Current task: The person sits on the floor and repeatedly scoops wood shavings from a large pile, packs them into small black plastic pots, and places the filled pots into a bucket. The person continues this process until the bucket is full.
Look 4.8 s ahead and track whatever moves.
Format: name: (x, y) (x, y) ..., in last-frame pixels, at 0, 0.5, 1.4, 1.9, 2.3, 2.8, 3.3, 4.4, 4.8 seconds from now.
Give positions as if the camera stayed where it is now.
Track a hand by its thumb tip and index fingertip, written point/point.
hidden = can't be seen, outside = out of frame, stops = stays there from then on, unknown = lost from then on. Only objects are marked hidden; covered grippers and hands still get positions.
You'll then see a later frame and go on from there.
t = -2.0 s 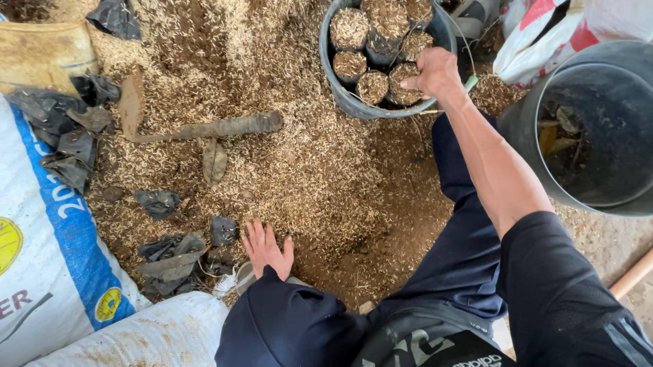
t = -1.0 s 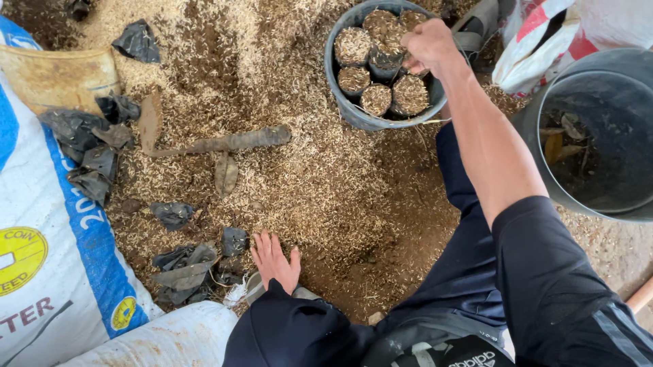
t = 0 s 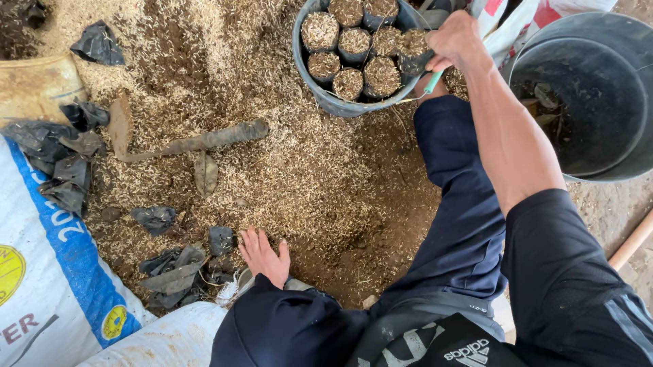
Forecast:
soil-filled black plastic pot: (415, 50) (411, 50) hidden hidden (403, 56) (403, 56) (403, 56) hidden hidden
small black plastic bag pot: (153, 218) (153, 218) (153, 218) (153, 218) (153, 218) (153, 218) (153, 218) (153, 218) (158, 202)
left hand: (282, 242)/(260, 229) (283, 242)/(260, 229) (283, 243)/(260, 231) (283, 246)/(259, 234) (282, 246)/(259, 233) (285, 250)/(260, 235) (250, 298)/(215, 277) (14, 361)/(6, 363) (160, 202)/(157, 205)
right hand: (428, 38)/(437, 47) (418, 46)/(422, 24) (389, 56)/(406, 20) (376, 92)/(397, 56) (401, 94)/(414, 56) (393, 94)/(401, 60) (367, 117)/(372, 77) (225, 356)/(191, 348) (345, 192)/(340, 179)

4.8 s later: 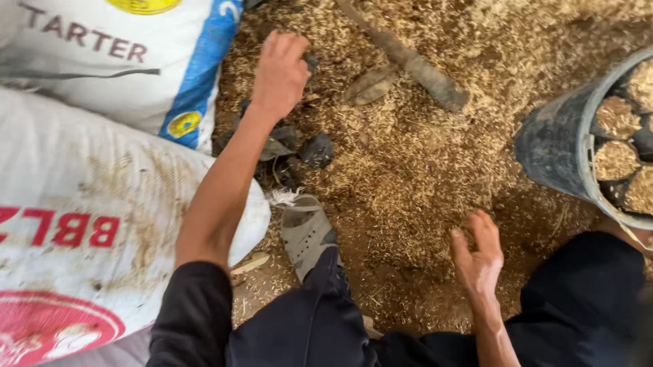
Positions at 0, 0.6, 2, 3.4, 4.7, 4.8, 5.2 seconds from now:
small black plastic bag pot: (307, 63) (372, 211) (408, 209) (379, 173) (394, 189) stops
left hand: (306, 64)/(301, 63) (367, 197)/(376, 197) (393, 213)/(401, 196) (365, 170)/(372, 155) (384, 193)/(390, 166) (387, 205)/(397, 171) (379, 189)/(388, 172)
right hand: (456, 230)/(466, 215) (400, 209)/(394, 206) (419, 211)/(418, 213) (459, 196)/(456, 190) (407, 197)/(405, 196) (409, 194)/(406, 197) (412, 189)/(412, 202)

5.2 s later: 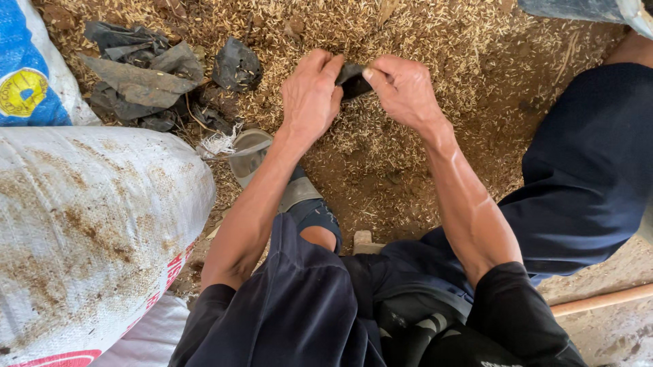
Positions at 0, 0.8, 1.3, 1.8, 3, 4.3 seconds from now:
small black plastic bag pot: (353, 81) (351, 78) (345, 79) (342, 86) (349, 86) (376, 62)
left hand: (332, 87)/(336, 61) (339, 74)/(335, 66) (324, 74)/(329, 59) (324, 81)/(315, 80) (334, 89)/(326, 91) (346, 61)/(350, 58)
right hand: (374, 74)/(378, 89) (389, 125)/(386, 119) (376, 81)/(375, 53) (348, 83)/(345, 72) (402, 78)/(391, 71) (381, 59)/(382, 42)

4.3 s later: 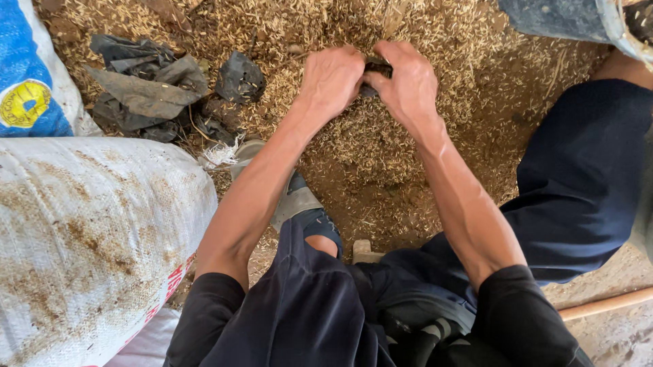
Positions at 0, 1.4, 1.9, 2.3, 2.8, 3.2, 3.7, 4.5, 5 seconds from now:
small black plastic bag pot: (374, 75) (378, 62) (373, 69) (383, 70) (368, 65) (369, 59) (392, 85) stops
left hand: (345, 74)/(348, 72) (352, 38)/(363, 44) (346, 40)/(361, 43) (357, 69)/(354, 57) (340, 58)/(343, 56) (346, 66)/(350, 64) (369, 67)/(371, 70) (359, 88)/(365, 84) (355, 96)/(359, 95)
right hand: (379, 73)/(380, 57) (416, 96)/(415, 90) (407, 80)/(404, 53) (383, 76)/(383, 64) (403, 44)/(396, 42) (344, 144)/(342, 112) (409, 136)/(402, 132) (396, 80)/(383, 70) (393, 93)/(400, 64)

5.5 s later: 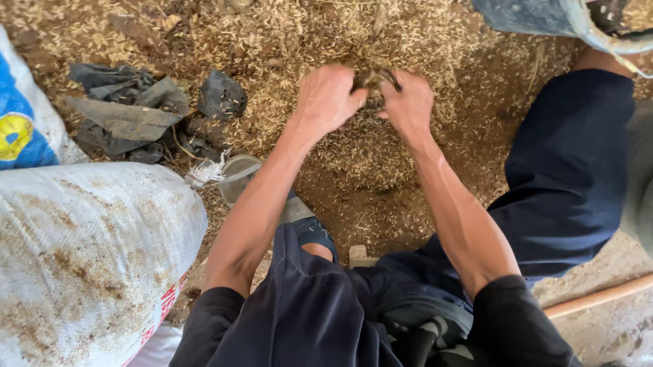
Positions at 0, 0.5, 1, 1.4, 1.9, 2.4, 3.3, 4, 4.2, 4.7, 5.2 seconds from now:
left hand: (354, 93)/(345, 95) (356, 96)/(354, 95) (339, 87)/(349, 89) (346, 96)/(351, 94) (344, 88)/(344, 93) (341, 86)/(336, 90) (353, 82)/(350, 84) (356, 79)/(349, 84) (346, 76)/(346, 77) (321, 157)/(300, 117) (321, 167)/(298, 130)
right hand: (387, 86)/(381, 86) (384, 92)/(367, 76) (381, 96)/(384, 81) (389, 77)/(384, 67) (389, 110)/(395, 108) (398, 172)/(384, 157) (401, 95)/(406, 69) (398, 85)/(400, 84) (375, 184)/(374, 153) (409, 119)/(405, 112) (348, 137)/(363, 97)

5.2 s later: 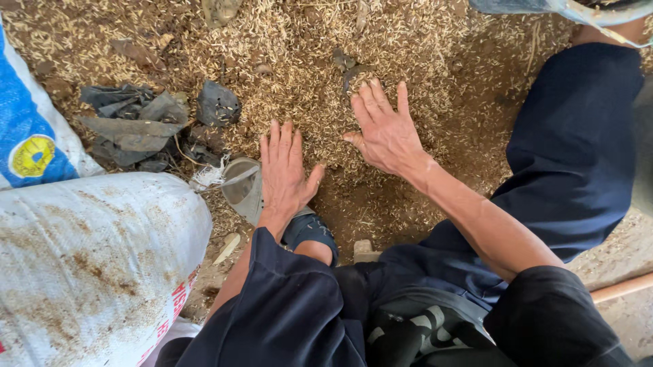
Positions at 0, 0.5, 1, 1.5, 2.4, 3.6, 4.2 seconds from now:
small black plastic bag pot: (358, 82) (358, 82) (358, 82) (370, 91) (378, 97) (371, 106) (366, 102)
left hand: (321, 166)/(296, 131) (317, 157)/(291, 127) (314, 158)/(292, 125) (348, 84)/(347, 86) (345, 94)/(357, 96) (360, 118)/(358, 81) (353, 116)/(353, 73)
right hand: (344, 134)/(356, 93) (375, 68)/(371, 38) (414, 102)/(404, 103) (390, 131)/(387, 113) (399, 109)/(395, 85) (400, 121)/(397, 113) (359, 156)/(371, 113)

